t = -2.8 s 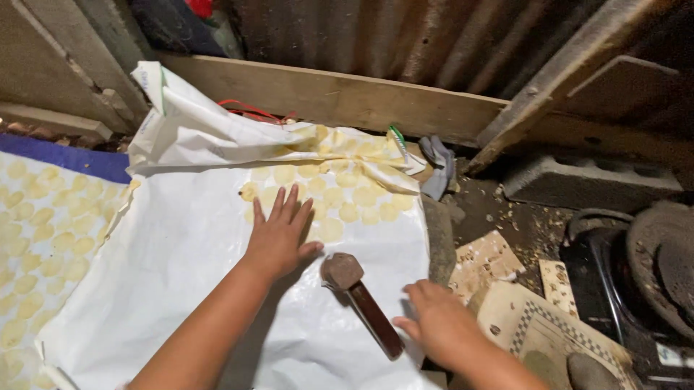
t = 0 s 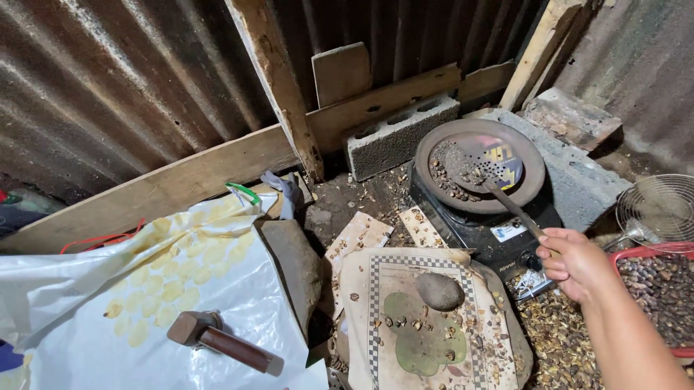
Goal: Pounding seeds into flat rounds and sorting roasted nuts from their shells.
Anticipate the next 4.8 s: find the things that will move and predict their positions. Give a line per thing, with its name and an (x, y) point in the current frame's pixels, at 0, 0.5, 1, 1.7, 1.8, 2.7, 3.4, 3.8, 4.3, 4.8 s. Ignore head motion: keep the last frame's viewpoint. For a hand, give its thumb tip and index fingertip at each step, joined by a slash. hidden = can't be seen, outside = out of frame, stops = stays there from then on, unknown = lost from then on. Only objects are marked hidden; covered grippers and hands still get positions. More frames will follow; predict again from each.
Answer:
perforated metal skimmer: (493, 184) (491, 192) (491, 190) (481, 197) (478, 198) (476, 204) (477, 213) (527, 174) (499, 172) (505, 181)
right hand: (541, 240)/(542, 232) (544, 246)/(546, 237) (537, 250)/(539, 241) (529, 262)/(531, 250) (532, 262)/(535, 251) (540, 274)/(542, 263) (584, 302)/(582, 281) (567, 228)/(566, 214) (528, 235)/(529, 220) (497, 253)/(496, 231)

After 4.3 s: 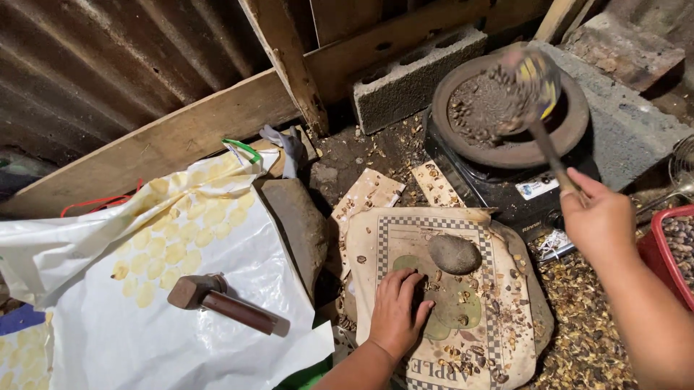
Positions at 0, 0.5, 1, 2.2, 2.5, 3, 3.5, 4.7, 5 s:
perforated metal skimmer: (536, 119) (544, 129) (529, 133) stops
oval grey stone: (454, 255) (454, 255) (504, 275) (421, 286) (433, 279) (450, 286) (419, 274) (411, 274) (428, 276)
left hand: (430, 304)/(418, 275) (427, 301)/(416, 272) (419, 289)/(413, 276) (413, 296)/(403, 275) (408, 295)/(406, 281) (408, 282)/(405, 271) (404, 281)/(404, 269) (394, 286)/(391, 278) (397, 285)/(392, 277)
right hand: (564, 192)/(567, 174) (528, 211)/(529, 186) (504, 265)/(500, 254) (425, 298)/(422, 268) (430, 283)/(438, 259) (448, 294)/(454, 264) (428, 290)/(428, 259) (417, 287)/(419, 257) (427, 285)/(434, 254)

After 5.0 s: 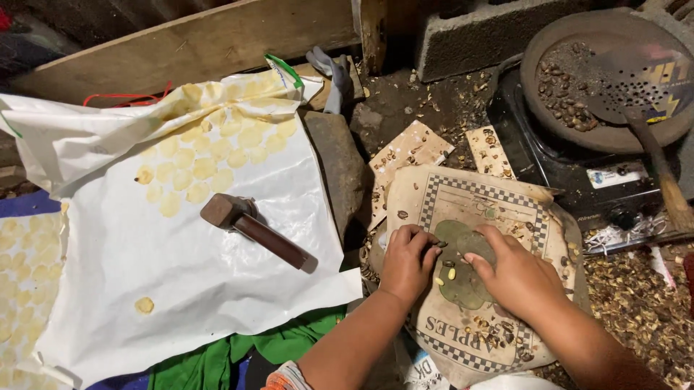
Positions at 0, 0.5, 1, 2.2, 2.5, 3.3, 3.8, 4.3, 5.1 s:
oval grey stone: (478, 248) (451, 256) (451, 251) (447, 231) (448, 227) (495, 234) (509, 231) stops
left hand: (437, 250)/(433, 241) (426, 248)/(431, 227) (429, 251)/(432, 234) (417, 247)/(419, 234) (424, 250)/(419, 234) (382, 345)/(378, 342) (335, 329)/(342, 318) (360, 324)/(364, 308) (423, 241)/(424, 229)
right hand: (470, 256)/(483, 227) (447, 271)/(444, 243) (449, 262)/(458, 236) (443, 247)/(449, 218) (442, 239)/(453, 211) (485, 256)/(488, 218) (467, 267)/(467, 259) (464, 268)/(464, 256) (457, 271)/(449, 258)

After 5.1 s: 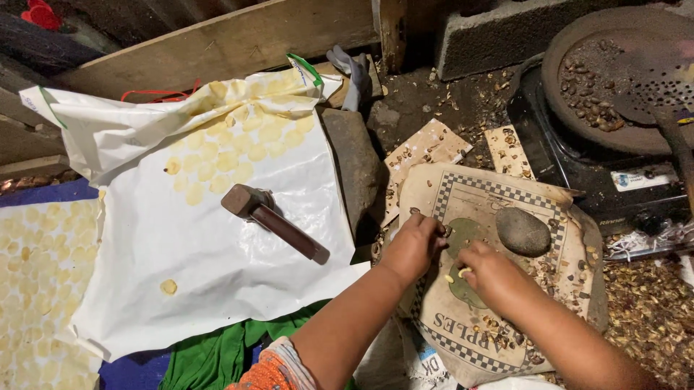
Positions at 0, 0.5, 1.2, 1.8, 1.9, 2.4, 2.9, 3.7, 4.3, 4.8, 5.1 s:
metal hammer with brown handle: (269, 219) (269, 219) (279, 219) (366, 217) (367, 211) (348, 95) (324, 133) (326, 123) (328, 106) (310, 131) (316, 134)
handful of pale shelled seeds: (460, 274) (431, 287) (146, 197) (220, 167) (228, 161) (247, 139) hidden hidden (237, 154) (230, 154) (226, 154)
left hand: (435, 241)/(436, 229) (409, 258)/(430, 264) (182, 173)/(191, 171) (275, 173)/(274, 166) (280, 167)/(279, 161) (297, 151)/(293, 142) (276, 168)/(271, 163) (265, 179)/(262, 171) (287, 166)/(282, 163) (251, 192)/(246, 184) (249, 194)/(246, 186)
right hand: (470, 272)/(461, 259) (444, 293)/(440, 273) (267, 239)/(284, 211) (350, 230)/(370, 203) (348, 223)/(369, 200) (306, 124)/(324, 123) (306, 148)/(330, 136) (303, 141)/(329, 133) (288, 139)/(309, 133) (285, 155)/(309, 143) (294, 155)/(319, 148)

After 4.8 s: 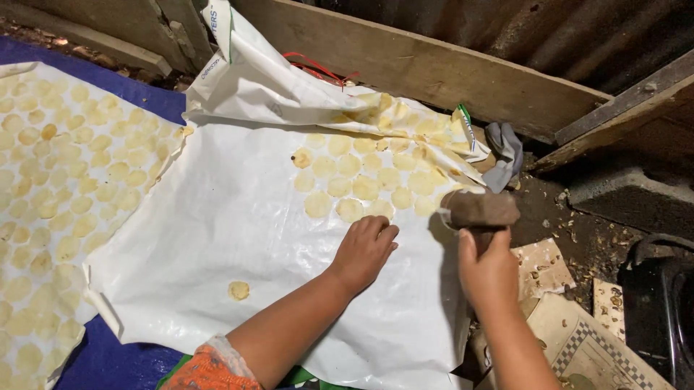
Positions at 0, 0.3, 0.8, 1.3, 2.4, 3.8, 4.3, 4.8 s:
metal hammer with brown handle: (480, 218) (472, 217) (555, 218) (477, 215) (424, 230) (426, 230) (430, 197) (429, 213)
left hand: (393, 247)/(393, 236) (388, 246)/(392, 238) (432, 228)/(430, 222) (384, 245)/(389, 235) (383, 253)/(382, 235) (360, 252)/(367, 244) stops
right hand: (458, 236)/(482, 236) (455, 234)/(476, 237) (506, 236)/(513, 240) (454, 234)/(474, 237) (418, 242)/(441, 239) (421, 242)/(446, 239) (419, 220)/(443, 221) (416, 224)/(443, 223)

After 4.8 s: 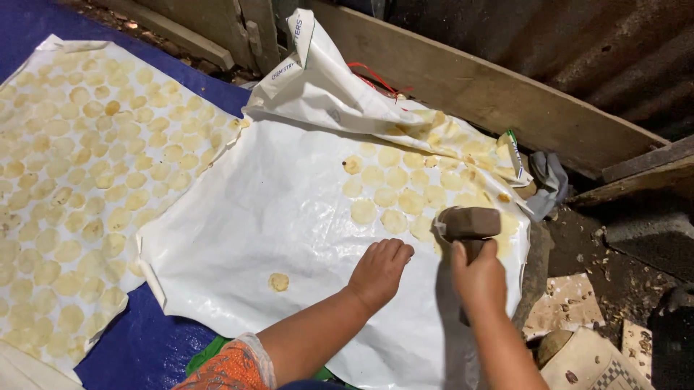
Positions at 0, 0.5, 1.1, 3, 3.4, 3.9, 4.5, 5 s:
metal hammer with brown handle: (470, 230) (441, 319) (431, 323) outside stops
left hand: (403, 259)/(408, 253) (391, 215)/(389, 200) (390, 207)/(389, 169) outside outside outside outside outside
right hand: (455, 239)/(481, 241) (428, 342)/(458, 319) (427, 334)/(450, 309) outside outside outside outside outside

